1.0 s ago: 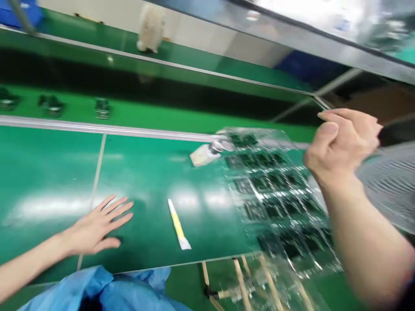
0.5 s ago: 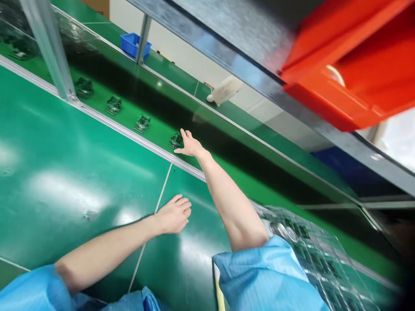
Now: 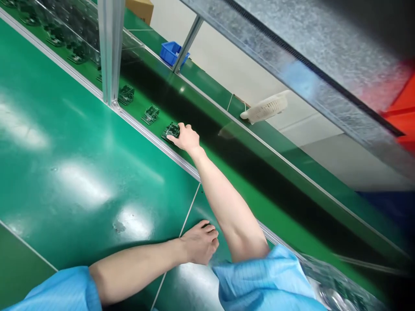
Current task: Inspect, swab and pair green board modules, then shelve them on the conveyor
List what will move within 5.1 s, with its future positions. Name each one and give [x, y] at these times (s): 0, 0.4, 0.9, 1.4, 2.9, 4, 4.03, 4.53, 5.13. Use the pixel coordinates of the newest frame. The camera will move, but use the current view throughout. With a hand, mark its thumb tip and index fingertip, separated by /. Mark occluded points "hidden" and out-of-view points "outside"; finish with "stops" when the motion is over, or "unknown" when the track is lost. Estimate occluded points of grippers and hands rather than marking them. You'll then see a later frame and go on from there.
green board module: [178, 133] [246, 276] outside outside outside outside outside outside outside
green board module: [170, 131] [219, 247] outside outside outside [160, 308] [161, 309] outside outside
left hand: [212, 248]/[212, 244] [214, 227]/[210, 221] outside/[183, 276] [169, 298]/[171, 292] outside outside/[170, 284] outside/[171, 285] outside/[174, 294] outside
right hand: [168, 134]/[179, 125] [218, 256]/[231, 235] outside/[188, 288] outside/[187, 296] outside outside outside outside outside/[195, 310]

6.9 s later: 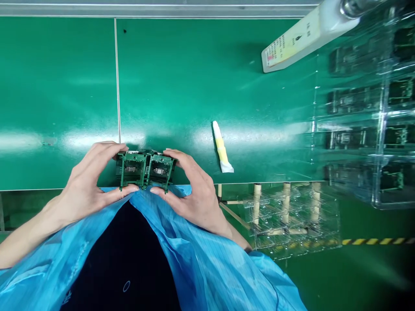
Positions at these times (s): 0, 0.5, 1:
green board module: [161, 170] [186, 154] [202, 153]
green board module: [132, 168] [128, 141] [131, 141]
left hand: [137, 185]/[129, 145] [112, 146]/[123, 160] [121, 149]/[108, 129]
right hand: [152, 185]/[160, 151] [191, 169]/[189, 165] [197, 173]/[195, 178]

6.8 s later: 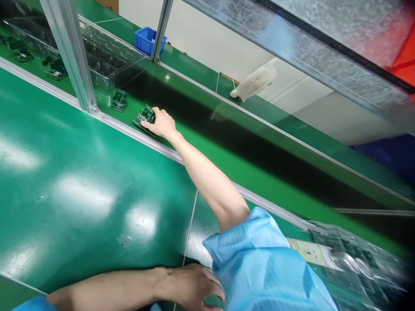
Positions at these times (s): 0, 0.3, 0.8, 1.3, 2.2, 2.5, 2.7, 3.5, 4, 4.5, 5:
green board module: [149, 116] [220, 208] outside outside outside [199, 310] [197, 306] outside outside outside outside
green board module: [141, 119] [200, 199] [175, 308] [177, 310] outside [188, 304] [183, 297] [178, 300] [183, 310] outside outside
left hand: outside/[220, 304] [185, 222]/[189, 208] [177, 303]/[187, 283] [179, 298]/[184, 288] [188, 305]/[189, 298] [186, 300]/[194, 278] [182, 286]/[189, 282] outside/[182, 272] outside/[186, 279] outside/[199, 284] outside
right hand: [141, 121]/[150, 110] [202, 214]/[209, 188] outside/[193, 279] outside/[201, 295] outside/[202, 285] outside/[201, 283] outside/[202, 283] outside/[214, 303] outside outside outside/[215, 305]

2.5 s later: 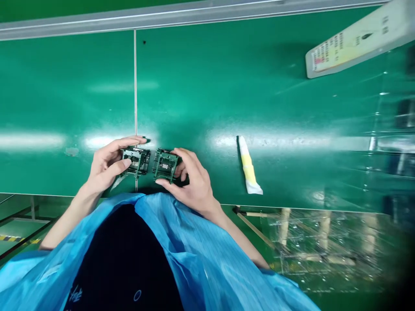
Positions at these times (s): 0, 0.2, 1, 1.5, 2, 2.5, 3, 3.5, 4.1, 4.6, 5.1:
green board module: [166, 166] [163, 164] [144, 173] [139, 176] [161, 171] [180, 184] [171, 178] [173, 181] [164, 183] [165, 180] [160, 178]
green board module: [136, 162] [134, 160] [123, 162] [123, 165] [132, 166] [145, 186] [137, 177] [139, 189] [138, 177] [138, 175] [137, 173]
left hand: [134, 160]/[140, 142] [132, 153]/[137, 148] [134, 182]/[129, 144] [133, 186]/[128, 146] [141, 186]/[129, 141] [148, 205]/[146, 155] [143, 191]/[134, 151] [154, 210]/[147, 162] [142, 198]/[126, 154] [146, 202]/[128, 151] [144, 198]/[126, 151]
right hand: [155, 179]/[166, 147] [155, 177]/[167, 147] [137, 189]/[143, 148] [136, 192]/[138, 155] [149, 192]/[161, 153] [167, 216]/[173, 155] [160, 206]/[169, 153] [171, 217]/[170, 156] [152, 208]/[166, 157] [151, 202]/[166, 156] [149, 201]/[163, 156]

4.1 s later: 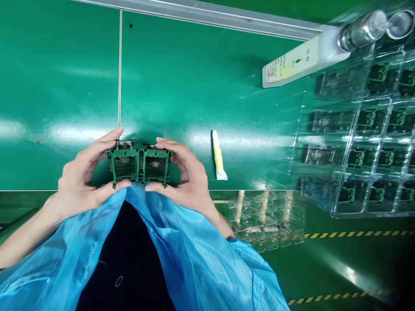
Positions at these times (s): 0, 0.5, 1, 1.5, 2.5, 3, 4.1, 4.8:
green board module: [156, 165] [157, 164] [154, 162] [152, 160] [187, 142] stops
green board module: [126, 163] [126, 161] [125, 159] [125, 157] [136, 173] [138, 186] stops
yellow and white swab tool: [219, 155] [219, 155] [219, 155] [219, 155] [242, 193] [180, 190] [174, 189] [172, 187]
left hand: [128, 184]/[115, 138] [133, 189]/[116, 136] [131, 184]/[115, 135] [130, 174]/[120, 134] [136, 197]/[131, 149] [136, 205]/[138, 161] [136, 208]/[138, 158] [134, 206]/[137, 162]
right hand: [140, 192]/[154, 144] [139, 187]/[155, 143] [137, 186]/[151, 143] [134, 181]/[149, 140] [240, 196]/[241, 191] [178, 190]/[173, 182] [172, 191]/[169, 183] [171, 191]/[167, 183]

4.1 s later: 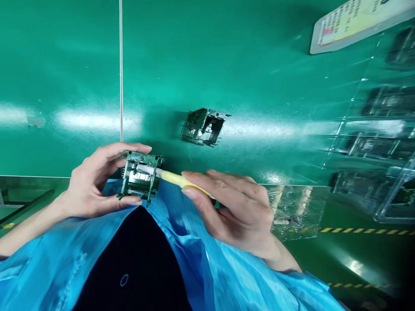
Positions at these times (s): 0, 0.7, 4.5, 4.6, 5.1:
green board module: [141, 175] [143, 177] [128, 153] [129, 153] [131, 162]
yellow and white swab tool: [185, 182] [181, 180] [282, 156] [283, 156] [170, 161]
left hand: [140, 202]/[141, 146] [139, 199]/[141, 150] [133, 171]/[122, 127] [134, 172]/[123, 127] [137, 182]/[126, 135]

